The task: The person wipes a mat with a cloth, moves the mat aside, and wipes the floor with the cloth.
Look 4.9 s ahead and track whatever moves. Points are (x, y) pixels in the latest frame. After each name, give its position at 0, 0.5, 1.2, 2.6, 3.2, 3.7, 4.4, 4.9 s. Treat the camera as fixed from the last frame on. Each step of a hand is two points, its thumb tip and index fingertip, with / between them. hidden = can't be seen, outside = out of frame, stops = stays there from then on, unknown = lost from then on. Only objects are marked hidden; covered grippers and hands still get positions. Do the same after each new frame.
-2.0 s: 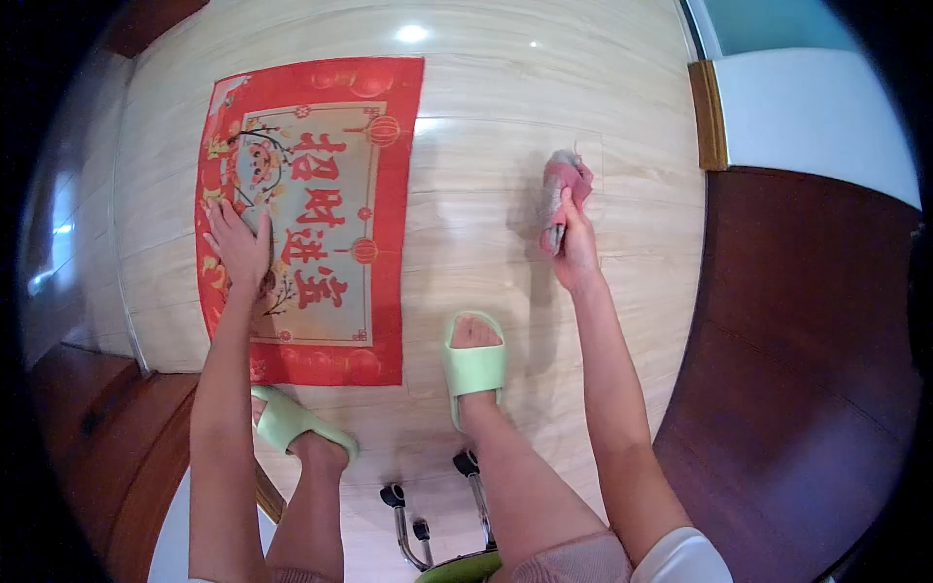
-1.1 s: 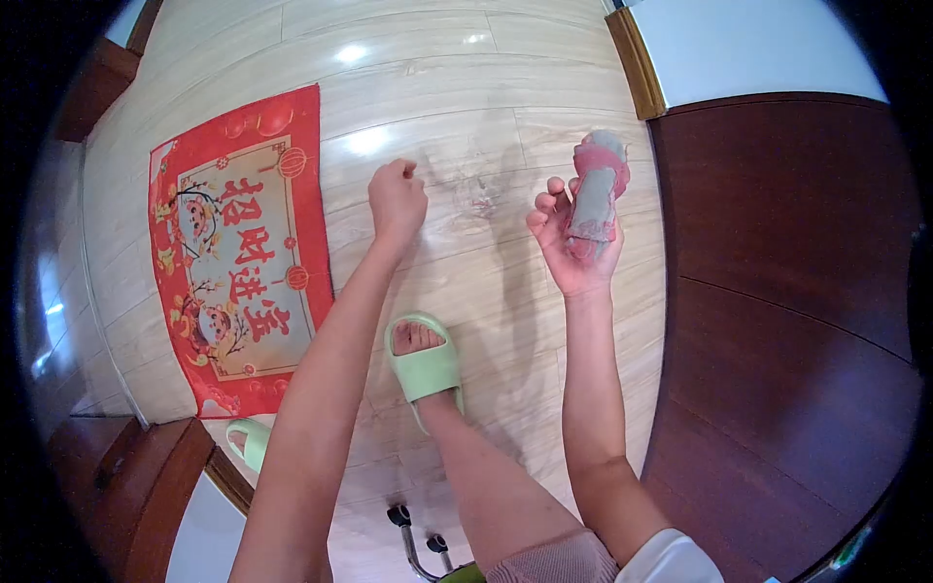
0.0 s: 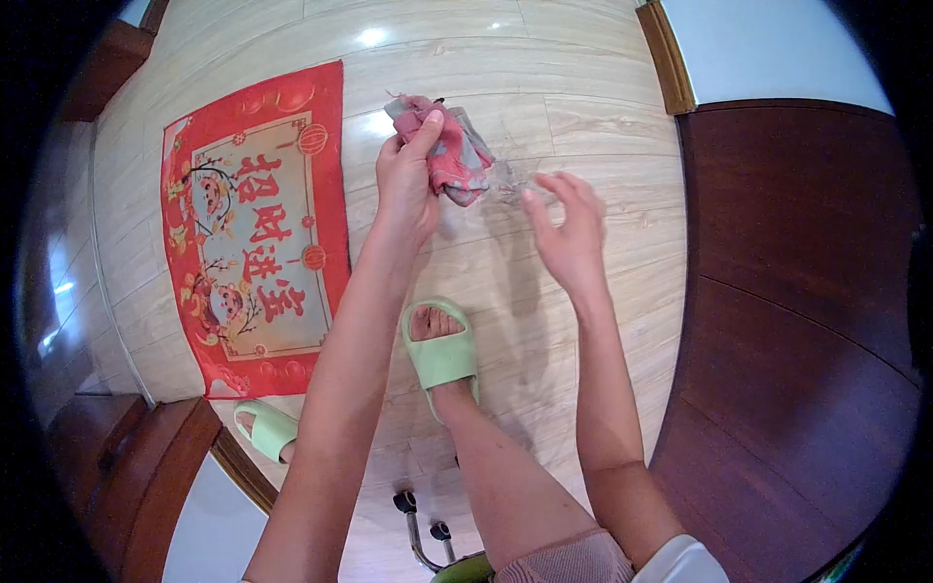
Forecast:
pink and gray cloth: (449, 150) (346, 267) (300, 383) (272, 268) (290, 226) (272, 336) (328, 274) (305, 362)
left hand: (435, 113)/(431, 119) (328, 232)/(343, 222) (287, 354)/(308, 346) (284, 388)/(273, 369) (287, 389)/(279, 373) (301, 380)/(291, 361) (294, 391)/(288, 373) (293, 392)/(289, 374)
right hand: (528, 196)/(545, 178) (358, 256)/(352, 258) (306, 407)/(258, 376) (268, 267)/(260, 251) (281, 226)/(286, 207) (275, 332)/(270, 320) (325, 277)/(320, 262) (316, 357)/(302, 346)

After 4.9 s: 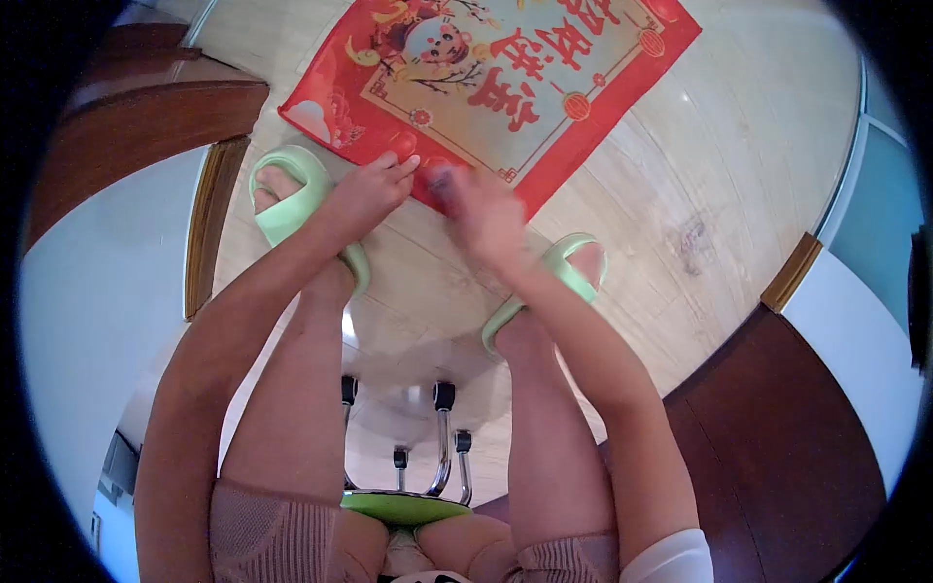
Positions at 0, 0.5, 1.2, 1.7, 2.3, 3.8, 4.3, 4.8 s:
pink and gray cloth: (445, 187) (423, 184) (423, 172) (470, 140) (488, 75) (377, 5) (381, 9) outside
left hand: (389, 197)/(405, 177) (387, 204)/(392, 187) (397, 206)/(406, 187) (402, 234)/(407, 217) (397, 179)/(385, 132) (385, 125)/(346, 63) (381, 92)/(367, 26) (414, 34)/outside
right hand: (465, 195)/(460, 171) (445, 191)/(444, 161) (448, 177)/(445, 150) (481, 146)/(481, 122) (491, 84)/(482, 61) (382, 1)/outside (396, 2)/outside outside

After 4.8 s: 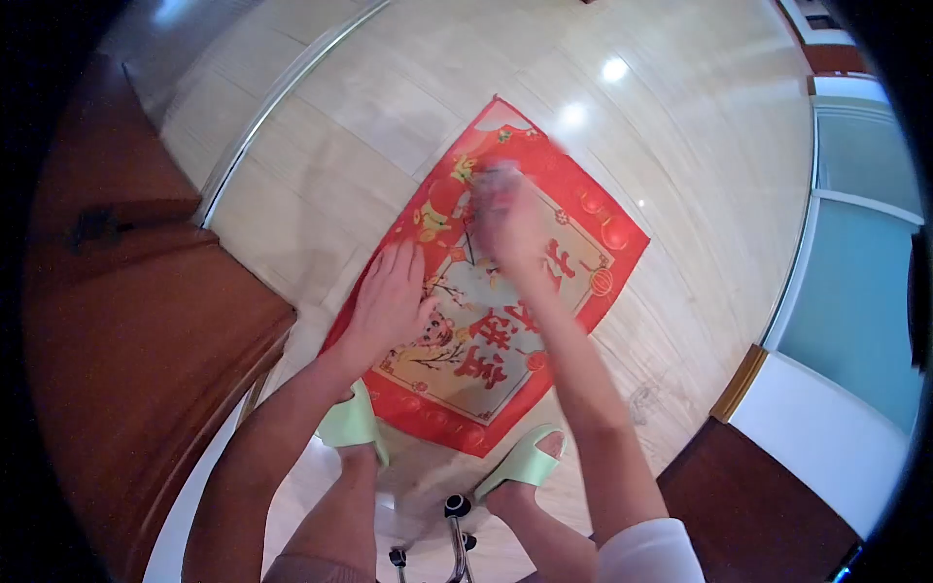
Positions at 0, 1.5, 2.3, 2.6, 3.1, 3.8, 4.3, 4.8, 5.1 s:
pink and gray cloth: (491, 197) (578, 171) (556, 182) (511, 131) (499, 163) (480, 218) (645, 269) (654, 305) (487, 280)
left hand: (433, 301)/(416, 251) (451, 270)/(435, 232) stops
right hand: (490, 190)/(494, 180) (585, 162)/(592, 160) (565, 178)/(574, 171) (517, 127)/(524, 114) (504, 171)/(512, 153) (501, 221)/(507, 203) (647, 270)/(656, 269) (653, 305)/(667, 292) (509, 291)/(513, 272)

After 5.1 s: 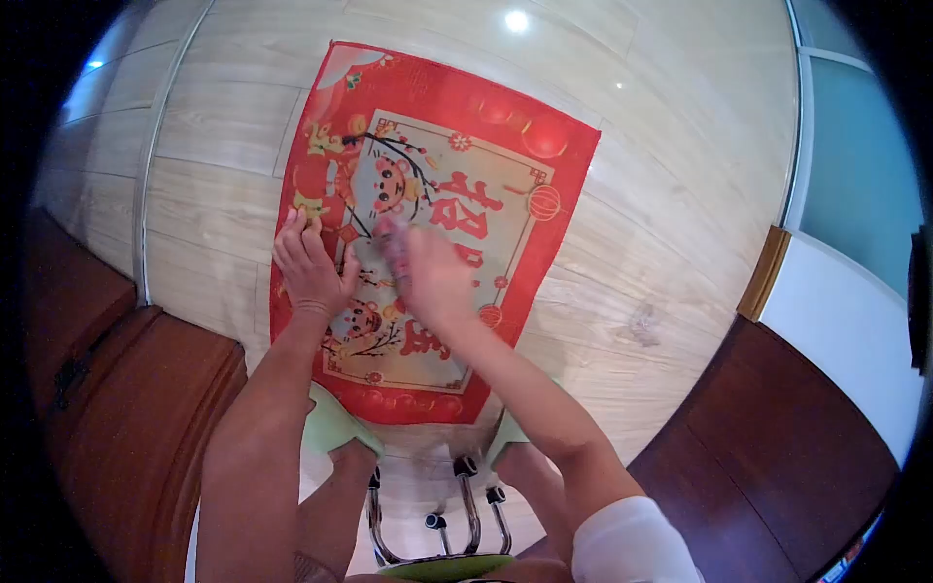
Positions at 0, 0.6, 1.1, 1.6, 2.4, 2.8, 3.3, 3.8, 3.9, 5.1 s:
pink and gray cloth: (392, 248) (401, 205) (627, 184) (380, 139) (503, 135) (302, 193) (570, 199) (548, 175) (597, 176) (563, 256)
right hand: (423, 251)/(420, 227) (413, 222)/(412, 194) (612, 183)/(627, 160) (399, 150)/(390, 112) (509, 130)/(516, 104) (323, 191)/(323, 167) (565, 201)/(582, 179) (548, 174)/(559, 151) (593, 177)/(606, 162) (571, 252)/(568, 230)

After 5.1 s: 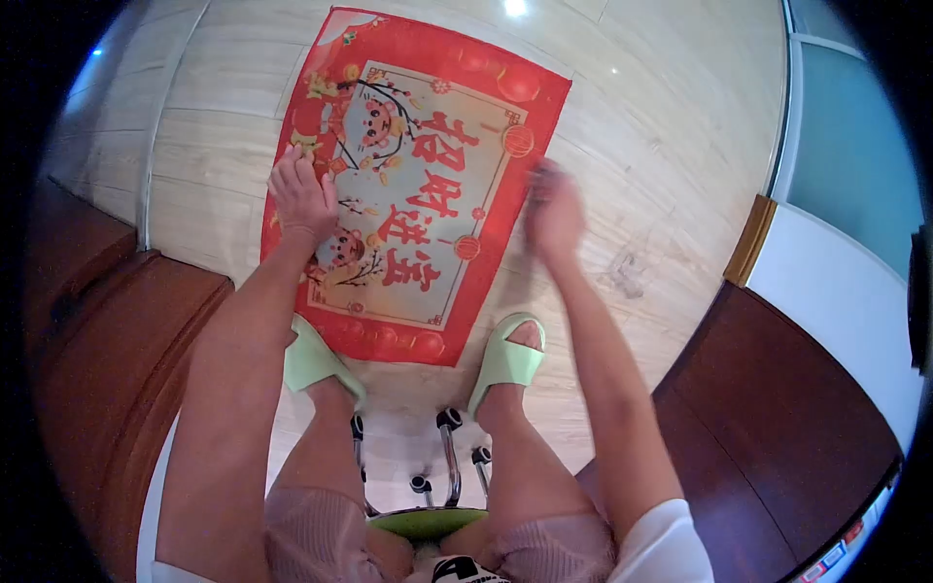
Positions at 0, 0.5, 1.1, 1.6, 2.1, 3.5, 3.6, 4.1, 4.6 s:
pink and gray cloth: (538, 192) (405, 217) (411, 231) (445, 246) (557, 248) (610, 334) (610, 334) (610, 334) (616, 299)
red printed floor mat: (404, 187) (404, 187) (404, 187) (404, 187) (404, 187) (365, 219) (360, 212) (374, 189) (356, 185)
left hand: (326, 176)/(309, 154) (328, 175)/(311, 156) (408, 289)/(403, 262) (408, 307)/(406, 268) (397, 330)/(395, 299) (289, 312)/(281, 308) (303, 309)/(293, 307) (452, 293)/(435, 280) (405, 288)/(402, 283)
right hand: (545, 187)/(543, 168) (421, 219)/(414, 199) (433, 224)/(427, 206) (460, 243)/(455, 220) (563, 240)/(574, 239) (459, 291)/(457, 270) (451, 281)/(453, 257) (471, 267)/(473, 243) (612, 282)/(630, 268)

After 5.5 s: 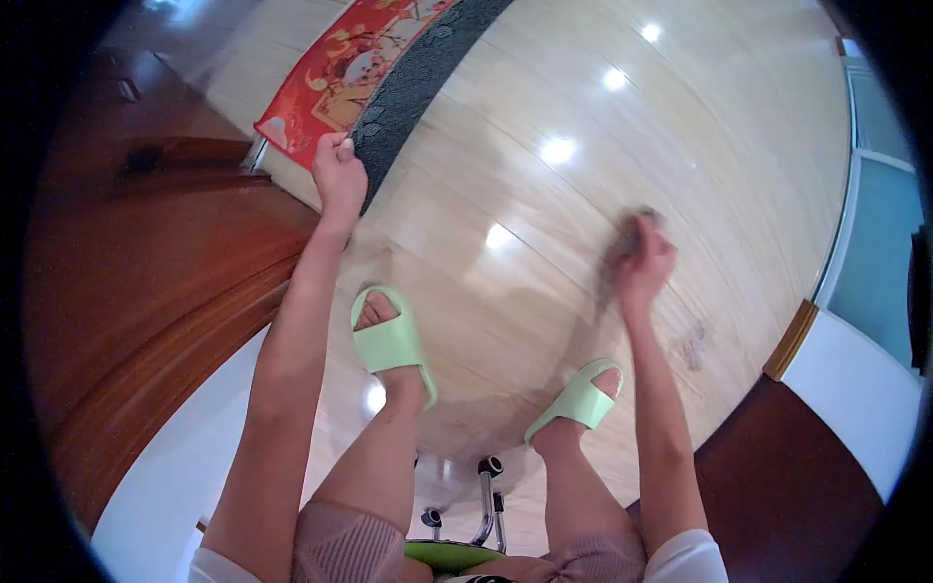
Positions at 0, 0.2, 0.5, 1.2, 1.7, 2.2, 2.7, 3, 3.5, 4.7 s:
pink and gray cloth: (630, 242) (376, 232) (571, 142) (561, 56) (549, 65) (693, 135) (529, 98) (648, 135) (566, 142) (562, 127)
red printed floor mat: (376, 66) (374, 65) (375, 67) (389, 53) (404, 60) (402, 62) (395, 59) (402, 56) (397, 62) (399, 67)
left hand: (344, 140)/(345, 136) (331, 141)/(331, 139) (330, 146)/(329, 142) (350, 153)/(352, 150) (369, 153)/(366, 148) (373, 162)/(365, 155) (373, 160)/(365, 156) (377, 157)/(368, 147) stops
right hand: (633, 237)/(634, 217) (382, 247)/(393, 235) (584, 165)/(575, 147) (564, 74)/(557, 60) (544, 106)/(539, 87) (691, 151)/(700, 132) (521, 144)/(522, 131) (639, 162)/(638, 137) (561, 169)/(557, 152) (571, 164)/(557, 145)

